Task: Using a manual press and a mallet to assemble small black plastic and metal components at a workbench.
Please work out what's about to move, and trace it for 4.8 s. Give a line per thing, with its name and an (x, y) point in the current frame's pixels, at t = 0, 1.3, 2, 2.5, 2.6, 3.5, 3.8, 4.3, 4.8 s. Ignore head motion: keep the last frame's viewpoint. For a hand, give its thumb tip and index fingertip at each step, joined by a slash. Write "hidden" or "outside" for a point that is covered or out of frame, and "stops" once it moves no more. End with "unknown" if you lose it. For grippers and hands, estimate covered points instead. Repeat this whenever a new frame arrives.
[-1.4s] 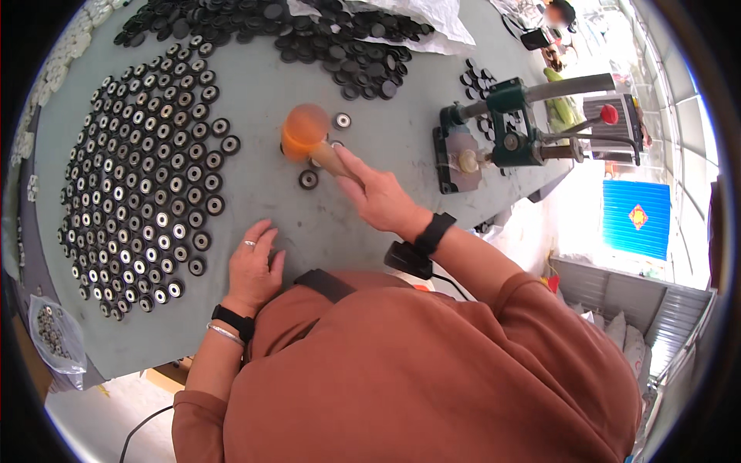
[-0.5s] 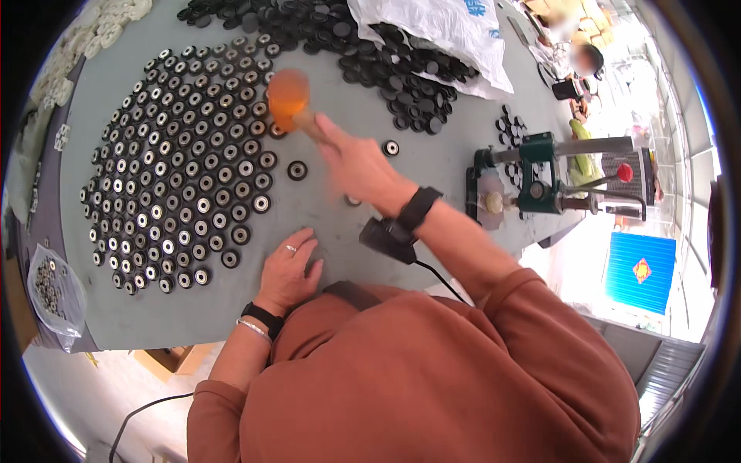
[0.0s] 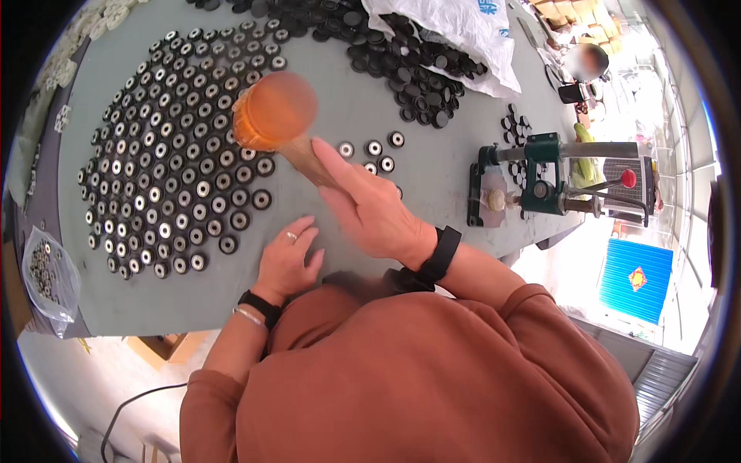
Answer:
orange mallet with wooden handle: (301, 148) (294, 107) (340, 92) (304, 69) (308, 49) (275, 120) (274, 152) (319, 43) (256, 52)
black disc with metal insert: hidden (308, 176) (338, 200) (360, 217) stops
left hand: (319, 255)/(316, 234) (320, 199)/(291, 149) (342, 227)/(333, 186) (303, 262)/(293, 249) (304, 264)/(292, 253) (308, 265)/(293, 254) (309, 264)/(294, 255) (265, 167)/(250, 144) (262, 152)/(251, 112)
right hand: (324, 199)/(320, 144) (306, 153)/(301, 139) (366, 144)/(367, 111) (335, 113)/(333, 80) (332, 108)/(332, 69) (324, 168)/(309, 128) (323, 193)/(306, 157) (301, 81)/(307, 78) (273, 98)/(270, 88)

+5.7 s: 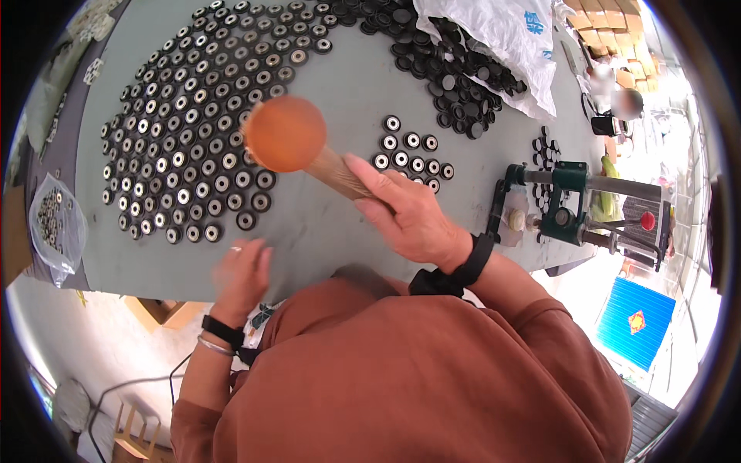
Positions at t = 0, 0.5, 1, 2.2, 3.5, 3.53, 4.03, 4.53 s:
orange mallet with wooden handle: (320, 162) (289, 197) (292, 214) (323, 128) (296, 160) (291, 151) (274, 146) (320, 110)
left hand: (267, 253)/(263, 242) (241, 256)/(235, 254) (246, 257)/(241, 252) (360, 207)/(336, 170) (256, 272)/(251, 264) (256, 273)/(251, 265) (265, 274)/(254, 266) (262, 172)/(257, 147)
right hand: (362, 207)/(353, 156) (322, 225)/(314, 187) (325, 255)/(315, 215) (330, 171)/(348, 157) (315, 198)/(318, 154) (313, 196)/(317, 152) (288, 199)/(290, 147) (320, 163)/(341, 141)

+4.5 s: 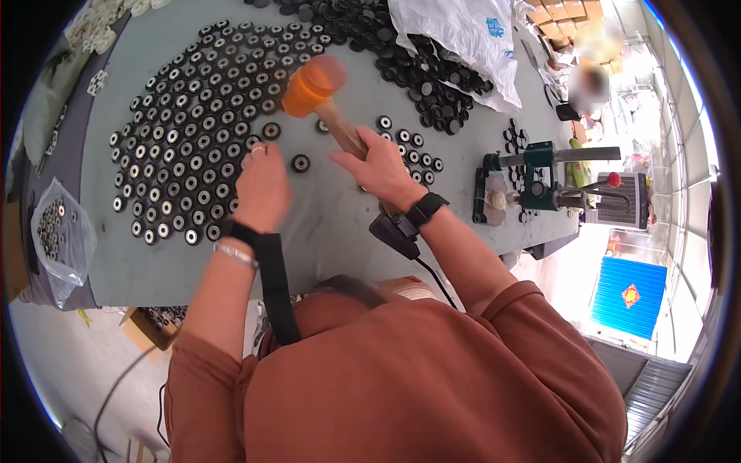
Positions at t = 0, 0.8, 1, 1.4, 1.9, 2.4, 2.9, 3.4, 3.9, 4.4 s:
orange mallet with wooden handle: (330, 113) (410, 129) (413, 116) (335, 142) (272, 138) (270, 152) (264, 179) (266, 196) (336, 167) (322, 182)
black disc with metal insert: (323, 126) (323, 126) (353, 132) hidden hidden hidden hidden hidden hidden hidden
black disc with metal insert: (300, 163) (339, 158) hidden hidden hidden hidden hidden hidden hidden hidden
left hand: (275, 173)/(270, 150) (325, 152)/(325, 119) (358, 161)/(362, 128) (269, 213)/(253, 178) unknown
right hand: (334, 158)/(348, 140) (406, 169)/(414, 153) (410, 164)/(413, 143) (362, 185)/(359, 145) (310, 181)/(295, 147) (308, 203)/(295, 165) (305, 223)/(290, 189) (312, 243)/(292, 204) (349, 217)/(356, 184) (344, 229)/(347, 193)

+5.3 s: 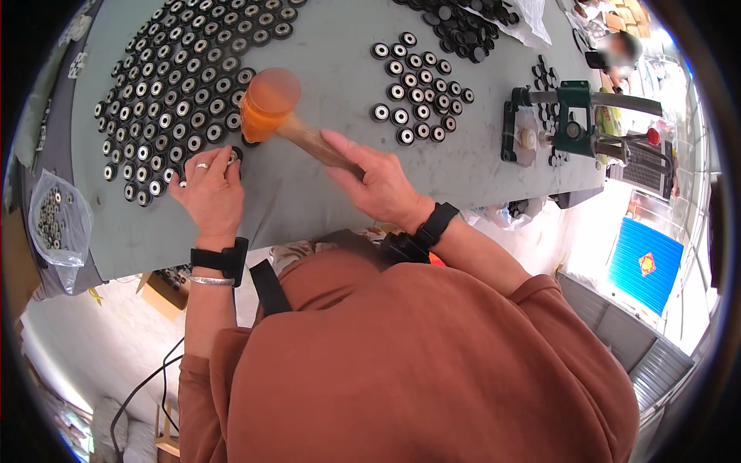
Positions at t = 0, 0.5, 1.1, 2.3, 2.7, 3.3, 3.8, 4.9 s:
orange mallet with wooden handle: (293, 128) (290, 131) (267, 161) (263, 150) (297, 184) (370, 123) (379, 104) (379, 42)
black disc with metal insert: (234, 155) (235, 154) (236, 201) (272, 177) (286, 165) (308, 148) (363, 134) hidden
black disc with metal insert: hidden hidden hidden hidden (251, 130) (293, 115) (290, 115) (360, 87)
left hand: (232, 164)/(227, 149) (233, 165)/(231, 151) (225, 205)/(210, 192) (282, 198)/(252, 179) (272, 204)/(232, 174) (316, 158)/(287, 109) (315, 150)/(289, 113) (376, 147)/(359, 95)
right hand: (333, 176)/(326, 133) (332, 178)/(326, 136) (322, 188)/(296, 157) (322, 180)/(297, 153) (356, 216)/(330, 188) (397, 180)/(399, 139) (406, 162)/(408, 119) (408, 90)/(406, 55)

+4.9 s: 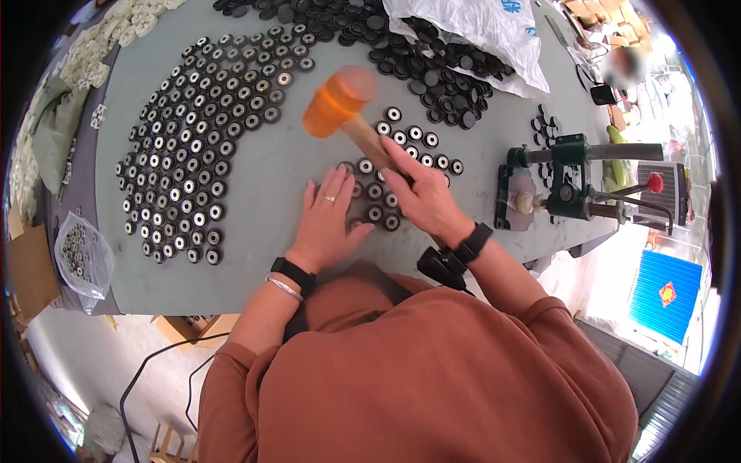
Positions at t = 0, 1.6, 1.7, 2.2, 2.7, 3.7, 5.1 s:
orange mallet with wooden handle: (355, 127) (330, 60) (327, 59) (369, 83) (376, 103) (305, 78) (320, 46)
black disc with metal insert: hidden (293, 89) (293, 89) (334, 117) stops
black disc with metal insert: hidden hidden hidden (289, 97) (289, 97) (289, 97) (308, 102)
left hand: (363, 226)/(346, 176) (374, 206)/(360, 167) (371, 205)/(358, 167) (332, 130)/(329, 113) (278, 144)/(258, 142) (265, 174)/(259, 171) (300, 116)/(299, 98)
right hand: (384, 176)/(383, 138) (365, 112)/(364, 76) (363, 109)/(361, 72) (396, 133)/(398, 95) (397, 159)/(399, 120) (342, 114)/(332, 79) (341, 79)/(338, 53)

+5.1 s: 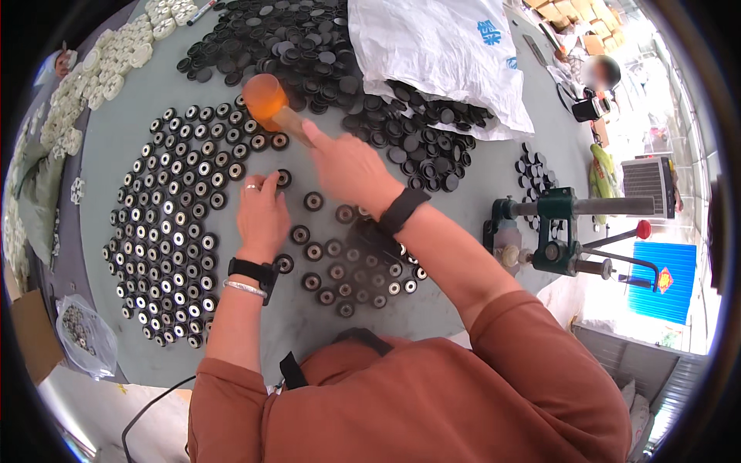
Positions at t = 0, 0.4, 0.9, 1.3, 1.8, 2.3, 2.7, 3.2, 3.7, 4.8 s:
orange mallet with wooden handle: (287, 120) (281, 130) (355, 98) (332, 93) (355, 115) (327, 164) (287, 121) (258, 65) (311, 79) (262, 87)
black disc with metal insert: (282, 178) (280, 177) (293, 166) hidden hidden hidden hidden hidden hidden hidden
black disc with metal insert: hidden hidden (276, 106) (276, 106) (292, 137) (287, 147) (287, 147) (287, 147) (290, 146) hidden
left hand: (276, 195)/(272, 175) (266, 182)/(256, 164) (307, 171)/(292, 142) (306, 159)/(291, 133) (301, 178)/(288, 141) (287, 246)/(265, 214) (291, 242)/(266, 211) (296, 244)/(269, 214) (289, 138)/(262, 110) (274, 202)/(253, 172)
right hand: (314, 158)/(307, 126) (314, 167)/(309, 134) (376, 149)/(381, 113) (357, 142)/(359, 108) (377, 164)/(382, 128) (362, 212)/(355, 175) (320, 169)/(312, 131) (287, 122)/(285, 87) (338, 127)/(342, 91) (286, 120)/(286, 86)

